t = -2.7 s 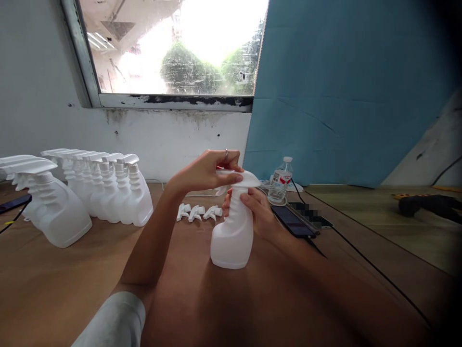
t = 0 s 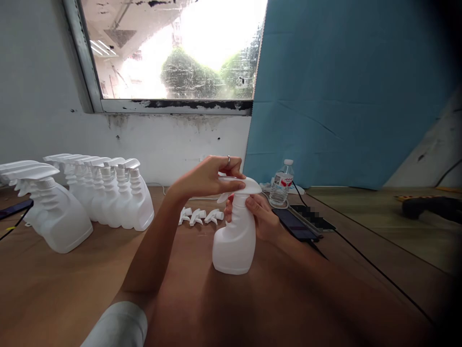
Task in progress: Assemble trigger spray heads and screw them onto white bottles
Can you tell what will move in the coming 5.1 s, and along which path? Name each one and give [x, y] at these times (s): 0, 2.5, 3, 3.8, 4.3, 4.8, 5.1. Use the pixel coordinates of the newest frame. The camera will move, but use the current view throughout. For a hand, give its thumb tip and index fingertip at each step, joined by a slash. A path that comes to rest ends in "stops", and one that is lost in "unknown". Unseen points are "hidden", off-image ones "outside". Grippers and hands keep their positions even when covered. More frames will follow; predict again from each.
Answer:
white bottle with trigger sprayer: [236, 235] hidden hidden [83, 216] stops
white trigger spray head: [186, 215] [186, 215] [186, 215] [186, 215] [185, 214] [183, 216] [208, 244]
small white ring gasket: hidden [247, 221] [247, 221] [246, 229] [246, 233] [249, 236] [243, 236]
right hand: [247, 199]/[234, 202] [263, 213]/[254, 203] [261, 215]/[256, 208] [251, 233]/[245, 224] [249, 236]/[247, 237] [250, 236]/[247, 238] [243, 234]/[247, 237]

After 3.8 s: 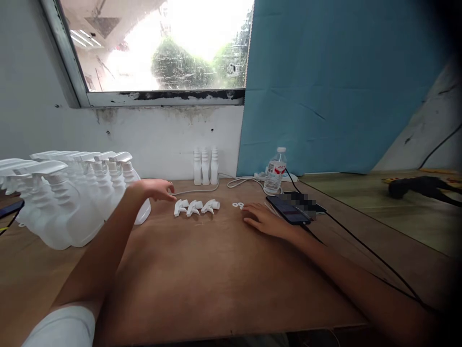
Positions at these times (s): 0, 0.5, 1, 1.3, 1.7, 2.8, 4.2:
white trigger spray head: [180, 206] [181, 205] [178, 206] [204, 231] [213, 254] [208, 253] [212, 249]
left hand: [176, 201]/[172, 194] [180, 218]/[187, 199] [179, 212]/[184, 203] [202, 243]/[212, 217] [213, 269]/[220, 235] [214, 262]/[214, 249] [212, 261]/[216, 244]
right hand: [245, 219]/[240, 211] [243, 222]/[243, 223] [245, 222]/[242, 224] [238, 220]/[242, 223] [225, 243]/[219, 246] [221, 249]/[214, 248] [288, 235]/[292, 238]

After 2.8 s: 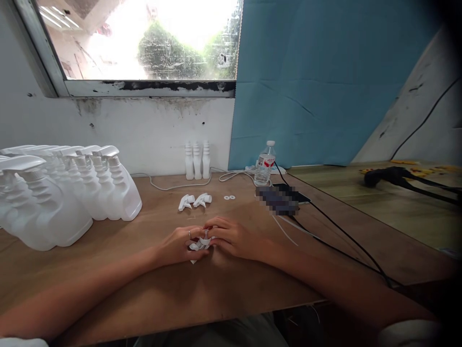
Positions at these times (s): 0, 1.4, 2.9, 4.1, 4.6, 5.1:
white trigger spray head: [200, 245] [204, 241] [208, 240] [213, 225] [242, 199] [254, 194]
thin translucent dip tube: hidden [271, 203] [238, 202] [219, 187] [243, 164] [239, 165]
white plastic bottle: [189, 162] [189, 162] [189, 162] [189, 162] [188, 162] [180, 158]
left hand: [206, 253]/[205, 241] [204, 253]/[208, 237] [207, 250]/[213, 236] [218, 226]/[221, 213] [192, 162]/[188, 160] [181, 167]/[177, 161]
right hand: [212, 240]/[206, 241] [275, 225]/[279, 227] [216, 231]/[219, 235] [221, 231]/[210, 219] [247, 204]/[239, 191] [253, 203]/[248, 184]

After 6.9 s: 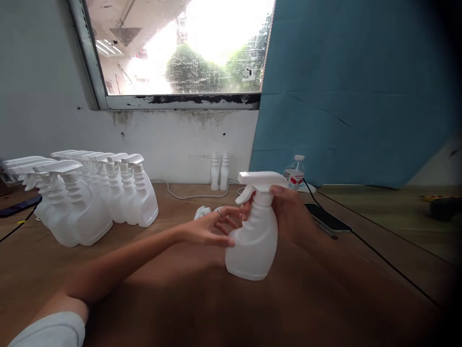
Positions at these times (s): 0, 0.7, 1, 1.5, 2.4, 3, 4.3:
white bottle with trigger sprayer: [87, 209] [87, 209] [87, 209] [87, 209] [87, 209] [87, 209] [108, 215]
white trigger spray head: [261, 182] [263, 182] [265, 185] [264, 183] [263, 185] [264, 184] [88, 166]
white plastic bottle: [254, 241] [255, 244] [253, 245] [253, 243] [252, 246] [250, 245] [109, 219]
left hand: [235, 244]/[245, 215] [269, 182]/[266, 180] [270, 183]/[269, 182] [268, 184]/[262, 185] [268, 185]/[266, 184] [269, 185]/[262, 185] [91, 161]/[80, 160]
right hand: [267, 187]/[249, 199] [264, 203]/[251, 199] [263, 202]/[251, 206] [262, 201]/[252, 206] [258, 201]/[253, 208] [251, 212]/[243, 206] [266, 210]/[261, 204]

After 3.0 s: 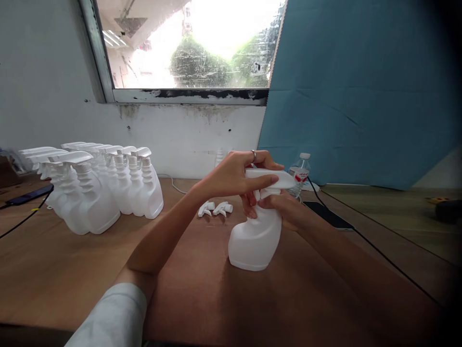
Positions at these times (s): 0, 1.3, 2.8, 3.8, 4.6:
white bottle with trigger sprayer: [96, 199] [120, 205] [113, 203] stops
white trigger spray head: [273, 179] [103, 158] hidden [94, 160] [94, 160]
white trigger spray head: [206, 207] [206, 207] [206, 207] [215, 226] [230, 248]
small white ring gasket: [257, 211] [257, 211] [257, 211] [244, 226] hidden
white plastic bottle: [257, 236] [122, 208] [114, 206] stops
left hand: [278, 180]/[271, 180] [107, 153]/[95, 152] unknown
right hand: [258, 206]/[251, 200] [272, 206]/[267, 201] [261, 218]/[257, 215] [248, 228]/[246, 229] [245, 254]/[237, 249]

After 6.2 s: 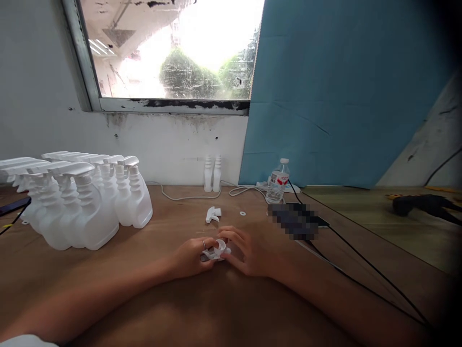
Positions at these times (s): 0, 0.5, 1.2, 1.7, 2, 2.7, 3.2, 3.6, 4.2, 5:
white trigger spray head: [217, 251] [218, 251] [219, 252] [218, 251] [218, 252] [218, 252] [218, 252] [218, 252] [239, 226] [310, 176]
thin translucent dip tube: hidden hidden [260, 206] [247, 198] [240, 200] [237, 202] [224, 200] [228, 204] [235, 189] [258, 174]
left hand: [214, 261]/[218, 252] [213, 261]/[219, 251] [213, 261]/[218, 251] [213, 261]/[219, 249] [213, 261]/[220, 249] [213, 262]/[221, 250] [213, 260]/[219, 247] [212, 261]/[218, 247] [240, 227]/[236, 208] [203, 182]/[198, 175]

